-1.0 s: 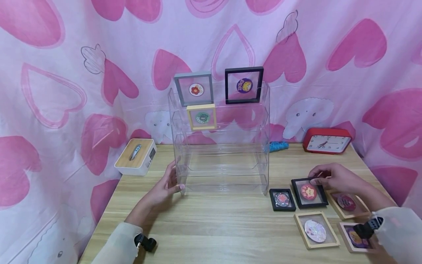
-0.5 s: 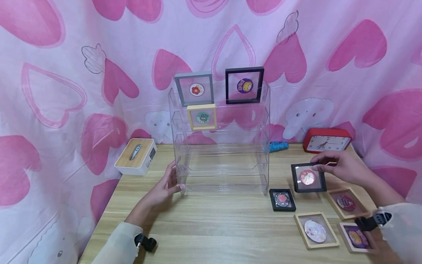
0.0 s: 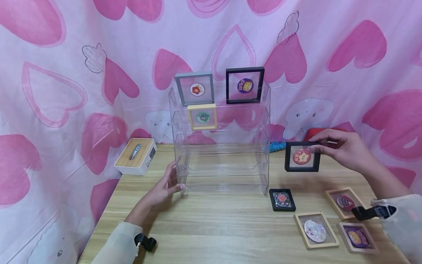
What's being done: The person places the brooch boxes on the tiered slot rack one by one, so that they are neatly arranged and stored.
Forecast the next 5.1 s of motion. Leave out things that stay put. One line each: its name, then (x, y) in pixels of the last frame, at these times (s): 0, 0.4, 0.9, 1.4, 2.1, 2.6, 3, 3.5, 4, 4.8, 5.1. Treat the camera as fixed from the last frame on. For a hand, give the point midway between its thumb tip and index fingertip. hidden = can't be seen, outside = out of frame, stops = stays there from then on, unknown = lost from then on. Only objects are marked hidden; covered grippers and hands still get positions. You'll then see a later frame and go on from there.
black brooch box with red and yellow star badge: (303, 157) (291, 143) (275, 123) (255, 104) (244, 110) (242, 115) stops
right hand: (316, 145) (308, 132) (291, 111) (271, 93) (253, 99) (251, 106) (250, 107) (255, 107) (277, 114) (287, 167) (285, 181)

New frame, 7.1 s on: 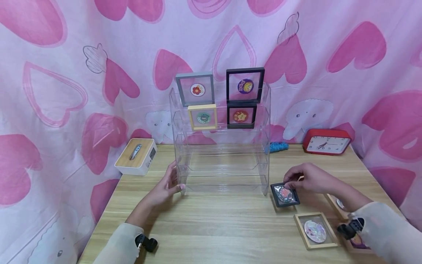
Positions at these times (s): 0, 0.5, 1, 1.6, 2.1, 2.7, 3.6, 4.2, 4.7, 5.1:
small black brooch box with dark floral badge: (285, 194) (285, 186) (266, 165) (233, 141) (215, 140) (207, 144) stops
right hand: (287, 187) (289, 178) (273, 159) (240, 137) (218, 136) (210, 139) (212, 138) (231, 137) (267, 138) (293, 147)

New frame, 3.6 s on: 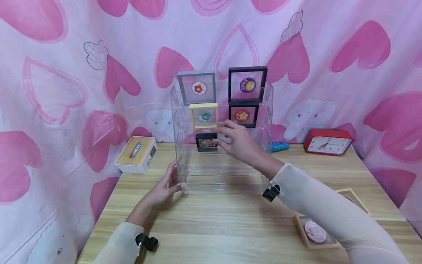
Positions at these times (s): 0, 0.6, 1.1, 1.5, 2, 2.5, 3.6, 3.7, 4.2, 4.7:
pale pink brooch box with purple badge: (359, 240) (359, 240) (359, 240) (359, 240) (359, 240) (359, 240) (359, 239) (359, 240) (352, 231) (338, 206)
right hand: (213, 137) (233, 137) (269, 138) (295, 146) (312, 167) (332, 193) (358, 229) (358, 229) (355, 222) (345, 200)

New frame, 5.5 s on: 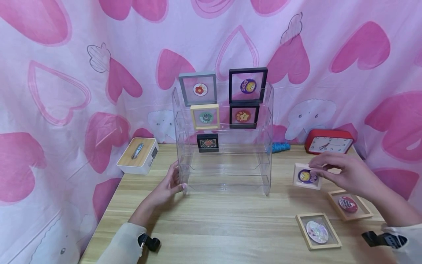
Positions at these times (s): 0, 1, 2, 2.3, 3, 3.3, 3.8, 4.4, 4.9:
pale pink brooch box with purple badge: (307, 176) (257, 139) (240, 142) stops
right hand: (316, 174) (265, 137) (245, 142) (245, 141) (247, 139) (252, 140) (278, 146) (304, 169) (314, 200)

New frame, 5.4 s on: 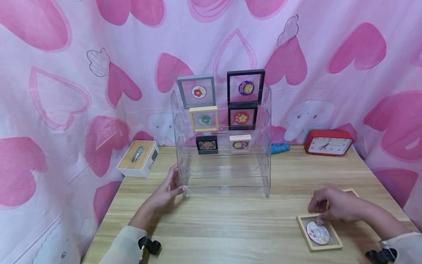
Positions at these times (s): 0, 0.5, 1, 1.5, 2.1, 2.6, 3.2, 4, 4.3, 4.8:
yellow brooch box with white badge: (318, 232) (318, 232) (317, 227) (308, 215) (286, 186) (260, 169) (230, 159) (210, 161) (208, 163) (207, 164)
right hand: (317, 219) (318, 220) (316, 214) (311, 203) (295, 179) (270, 164) (236, 156) (217, 159) (214, 159) (211, 160)

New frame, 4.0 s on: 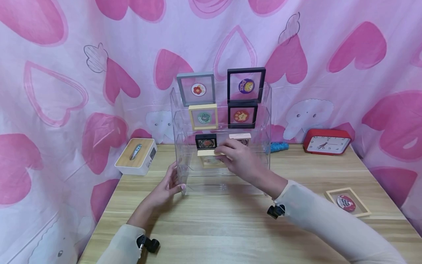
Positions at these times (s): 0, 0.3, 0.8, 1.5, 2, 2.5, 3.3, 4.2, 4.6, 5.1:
yellow brooch box with red striped badge: (347, 203) (347, 203) (347, 203) (347, 203) (347, 203) (347, 203) (347, 203) (347, 203) (347, 203) (356, 206)
right hand: (216, 157) (213, 158) (210, 159) (211, 158) (211, 159) (226, 158) (289, 152) (332, 179) (342, 189) (346, 193)

